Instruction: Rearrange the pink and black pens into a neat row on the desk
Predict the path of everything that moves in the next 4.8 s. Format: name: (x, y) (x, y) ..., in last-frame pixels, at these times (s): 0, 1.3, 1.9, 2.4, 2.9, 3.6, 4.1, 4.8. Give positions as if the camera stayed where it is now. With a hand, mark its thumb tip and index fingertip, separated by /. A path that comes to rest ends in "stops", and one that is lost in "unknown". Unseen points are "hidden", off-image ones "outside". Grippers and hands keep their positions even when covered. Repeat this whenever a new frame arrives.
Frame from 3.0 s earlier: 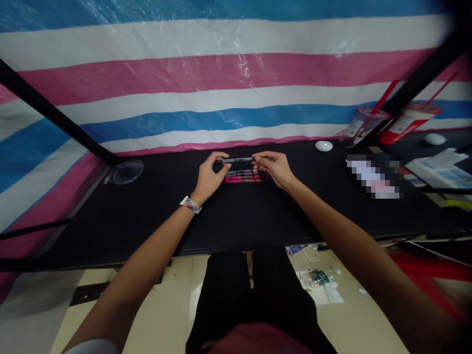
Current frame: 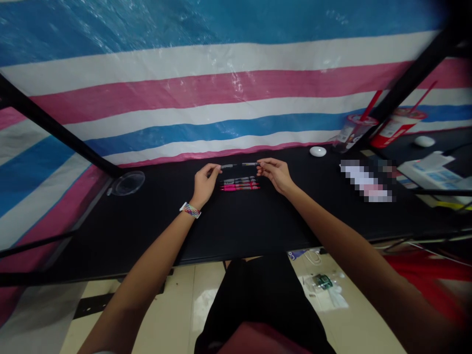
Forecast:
left hand: (220, 167)/(222, 168) (218, 166)/(216, 164) (218, 166)/(215, 164) (220, 168)/(218, 165) (225, 171)/(223, 170) (228, 172)/(227, 163) stops
right hand: (259, 163)/(258, 162) (266, 160)/(265, 158) (269, 158)/(267, 157) (267, 160)/(266, 158) (255, 165)/(254, 163) (253, 166)/(252, 164) stops

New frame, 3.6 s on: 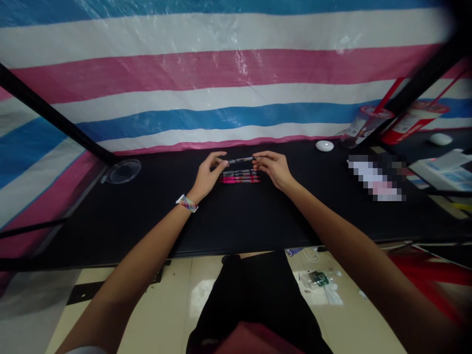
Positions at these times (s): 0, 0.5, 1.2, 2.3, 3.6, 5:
left hand: (227, 163)/(227, 154) (228, 165)/(228, 165) (229, 164)/(229, 162) (229, 162)/(227, 159) (229, 163)/(229, 158) (225, 161)/(225, 156)

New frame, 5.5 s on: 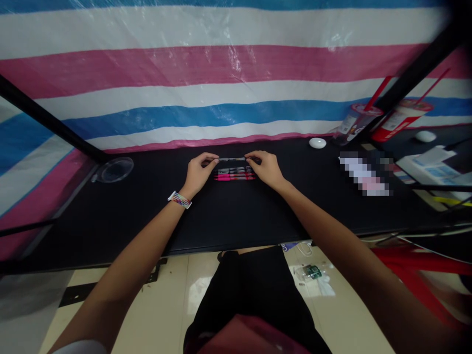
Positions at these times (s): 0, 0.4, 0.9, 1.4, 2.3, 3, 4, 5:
pink pen: (234, 178) (234, 178) (234, 178) (234, 178) (233, 179) (235, 171) (234, 160) (233, 159)
left hand: (218, 160)/(219, 159) (219, 164)/(221, 162) (218, 166)/(221, 165) (214, 156)/(217, 153) (214, 154)/(219, 157) (223, 160)/(229, 165) (222, 159)/(224, 170) (223, 160)/(220, 155)
right hand: (248, 160)/(243, 158) (249, 163)/(243, 162) (249, 164)/(243, 166) (250, 156)/(244, 153) (235, 176)/(234, 181) (236, 173)/(233, 172) (244, 159)/(243, 156) (245, 159)/(245, 155)

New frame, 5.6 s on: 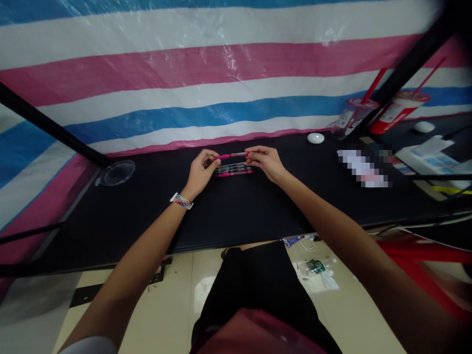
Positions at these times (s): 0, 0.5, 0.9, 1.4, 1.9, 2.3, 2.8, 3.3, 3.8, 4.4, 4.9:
left hand: (222, 160)/(218, 156) (214, 153)/(215, 165) (213, 154)/(214, 150) (211, 153)/(210, 149) (210, 153)/(209, 150) (212, 154)/(211, 150) (216, 152)/(218, 169) (222, 159)/(218, 149) (222, 158)/(221, 149) (224, 161)/(226, 160) (222, 159)/(221, 155)
right hand: (246, 154)/(247, 152) (250, 152)/(250, 150) (257, 150)/(255, 148) (260, 148)/(258, 145) (262, 148)/(259, 144) (262, 148)/(259, 144) (250, 155)/(247, 151) (250, 154)/(248, 150) (248, 156)/(246, 152) (248, 156)/(246, 152) (254, 147)/(243, 148)

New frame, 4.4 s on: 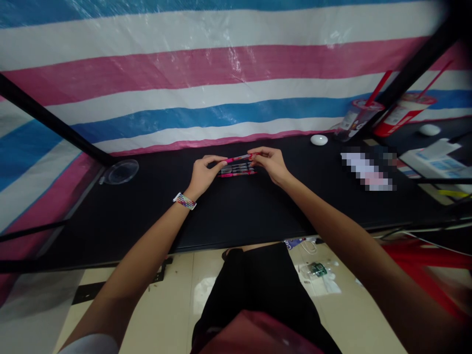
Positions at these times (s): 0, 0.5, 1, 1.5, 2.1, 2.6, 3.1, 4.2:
right hand: (251, 156)/(248, 153) (257, 148)/(246, 149) (257, 149)/(247, 147) (259, 148)/(250, 146) (259, 147)/(250, 146) (258, 146)/(250, 145) (258, 144)/(248, 144) (262, 139)/(249, 143)

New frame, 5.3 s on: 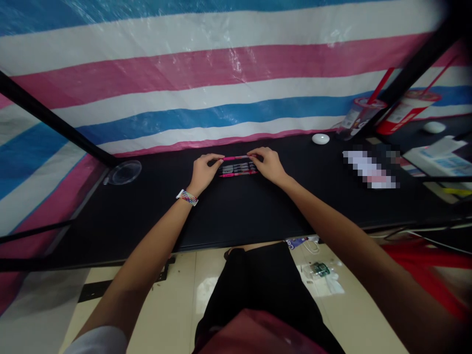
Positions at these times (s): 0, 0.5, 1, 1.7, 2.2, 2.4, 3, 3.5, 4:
pink pen: (238, 174) (238, 174) (238, 174) (238, 174) (236, 176) (236, 180) (237, 166) (234, 160) (236, 156)
left hand: (222, 160)/(225, 158) (220, 163)/(226, 162) (218, 155)/(220, 152) (218, 154)/(225, 150) (221, 156)/(224, 158) (222, 156)/(225, 159) (236, 166)/(237, 168) (223, 157)/(224, 168) (222, 154)/(224, 163)
right hand: (252, 157)/(246, 156) (256, 161)/(245, 161) (258, 153)/(249, 149) (251, 155)/(242, 150) (238, 176)/(235, 179) (238, 181)/(235, 181) (239, 170)/(240, 169) (243, 160)/(244, 159) (247, 155)/(248, 153)

